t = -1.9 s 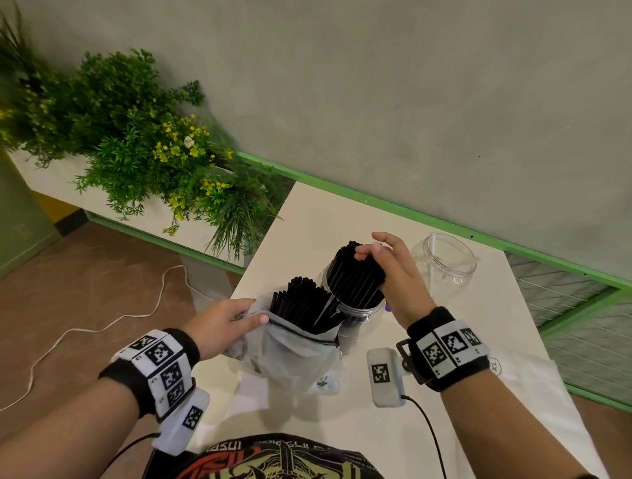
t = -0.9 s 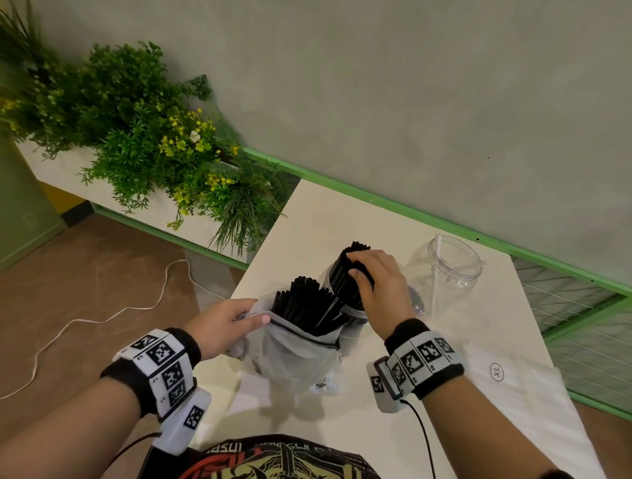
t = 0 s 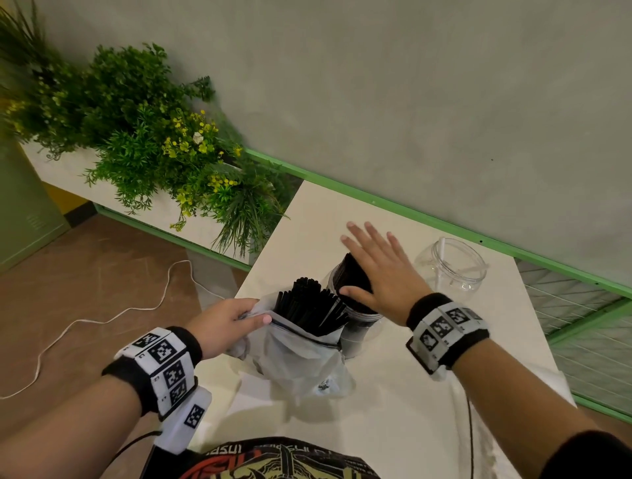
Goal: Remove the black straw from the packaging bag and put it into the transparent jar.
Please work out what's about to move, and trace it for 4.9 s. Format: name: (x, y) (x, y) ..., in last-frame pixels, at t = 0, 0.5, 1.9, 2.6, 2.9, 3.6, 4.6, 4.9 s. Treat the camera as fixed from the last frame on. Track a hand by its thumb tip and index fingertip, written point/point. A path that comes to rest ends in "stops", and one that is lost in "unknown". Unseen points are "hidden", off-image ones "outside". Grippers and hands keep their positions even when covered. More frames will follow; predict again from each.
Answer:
bunch of black straws: (309, 304) (310, 305) (316, 305) (338, 321) (341, 323) (363, 331) (364, 337) (397, 333)
frosted bag with black zip: (296, 354) (297, 353) (295, 353) (308, 365) (311, 365) (325, 370) (313, 377) (317, 387)
left hand: (271, 316)/(250, 325) (275, 313)/(252, 323) (272, 314)/(252, 323) (302, 327)/(305, 330) (307, 328)/(302, 338) (326, 358)/(327, 345) (302, 366)/(324, 318) (292, 370)/(304, 328)
right hand: (341, 287)/(344, 235) (354, 305)/(353, 236) (361, 301)/(365, 280) (309, 334)/(339, 289) (316, 322)/(328, 299) (342, 321)/(381, 297) (336, 342)/(350, 334) (369, 328)/(378, 326)

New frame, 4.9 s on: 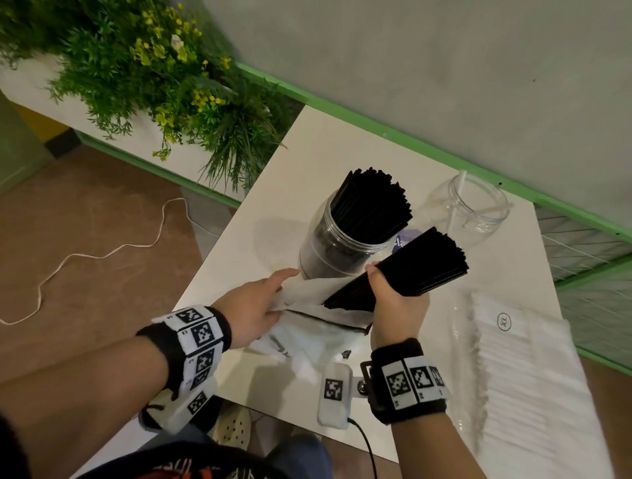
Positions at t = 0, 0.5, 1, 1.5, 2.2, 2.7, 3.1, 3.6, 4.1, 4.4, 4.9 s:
bunch of black straws: (403, 274) (483, 248) (522, 188) (433, 156) (411, 173) (413, 166) (417, 165) (421, 167) (426, 168) (427, 164) (434, 171)
bunch of black straws: (368, 209) (368, 209) (368, 209) (368, 209) (368, 209) (363, 185) (361, 192) (363, 190) (366, 188) (368, 188) (369, 196)
frosted bag with black zip: (310, 326) (337, 323) (324, 323) (312, 321) stops
left hand: (283, 308)/(297, 266) (323, 358)/(339, 302) (328, 353)/(327, 316) (325, 230)/(336, 205) (322, 228)/(339, 204) (376, 197)/(379, 155) (375, 185)/(381, 154) (384, 150)/(402, 121) (399, 157)/(413, 134) (382, 150)/(413, 135) (376, 162)/(395, 150)
right hand: (371, 267)/(382, 265) (457, 234)/(467, 228) (476, 180)/(494, 172) (406, 142)/(416, 138) (383, 164)/(395, 158) (387, 150)/(394, 152) (399, 140)/(396, 149) (404, 140)/(399, 146) (404, 144)/(411, 152) (403, 148)/(412, 148) (410, 155)/(418, 162)

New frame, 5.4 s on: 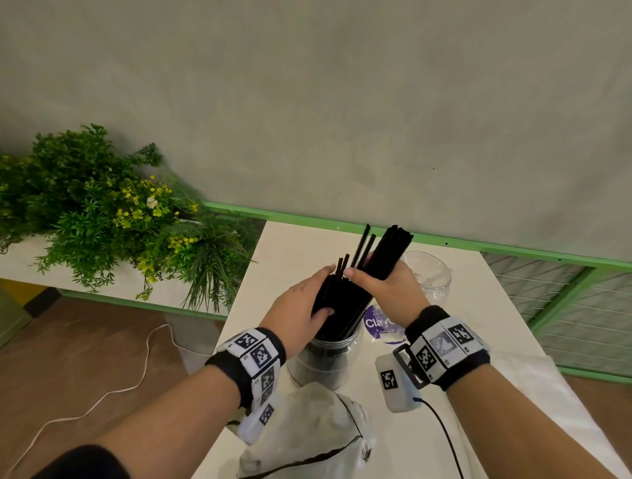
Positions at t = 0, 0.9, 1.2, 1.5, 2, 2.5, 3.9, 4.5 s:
bunch of black straws: (366, 279) (370, 279) (372, 281) (366, 288) (355, 291) (349, 298) (355, 306) hidden
left hand: (331, 306)/(333, 261) (361, 299)/(357, 248) (351, 301)/(350, 278) (345, 298)/(354, 267) (359, 291)/(353, 275) (350, 273)/(362, 225) (345, 316)/(350, 296) (278, 322)/(284, 298)
right hand: (347, 267)/(354, 274) (363, 254)/(358, 264) (366, 252)/(379, 248) (381, 248)/(412, 204) (370, 252)/(367, 238) (369, 267)/(355, 250) (367, 280)/(361, 272) (327, 313)/(315, 290)

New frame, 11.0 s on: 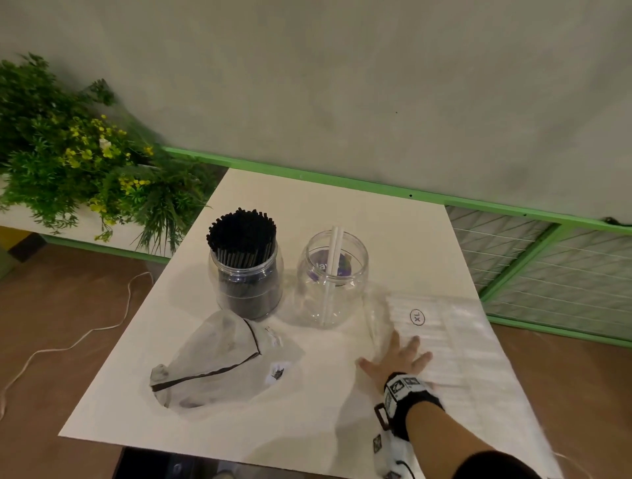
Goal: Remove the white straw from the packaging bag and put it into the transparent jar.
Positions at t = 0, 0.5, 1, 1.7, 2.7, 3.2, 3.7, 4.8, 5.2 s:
clear bag of white straws: (459, 370) (462, 348) (472, 381) (471, 386) (411, 327) (417, 327) (470, 298) (422, 309) (405, 322)
right hand: (358, 357)/(398, 332) (399, 360)/(406, 355) (457, 344)/(450, 348) (445, 327)/(447, 315) (563, 322)/(559, 316) (571, 334)/(563, 315) (602, 348)/(609, 350) (518, 320)/(504, 308) (503, 315)/(487, 312)

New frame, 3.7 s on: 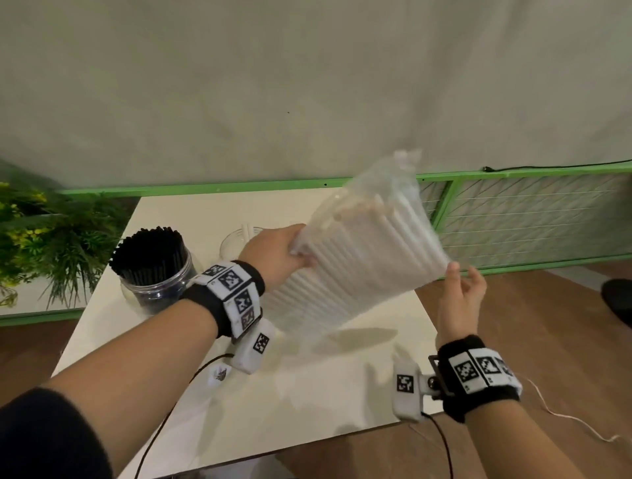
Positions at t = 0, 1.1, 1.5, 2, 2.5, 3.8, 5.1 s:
clear bag of white straws: (355, 252) (318, 271) (311, 287) (316, 286) (319, 283) (305, 288) (154, 260)
left hand: (321, 257)/(317, 241) (260, 293)/(266, 289) (263, 297)/(269, 285) (258, 275)/(256, 266) (238, 268)/(254, 261) (250, 267)/(249, 271) (151, 320)/(142, 280)
right hand: (452, 261)/(466, 263) (388, 257)/(387, 253) (379, 257)/(373, 260) (396, 244)/(383, 245) (406, 226)/(392, 232) (333, 236)/(381, 180) (147, 317)/(137, 300)

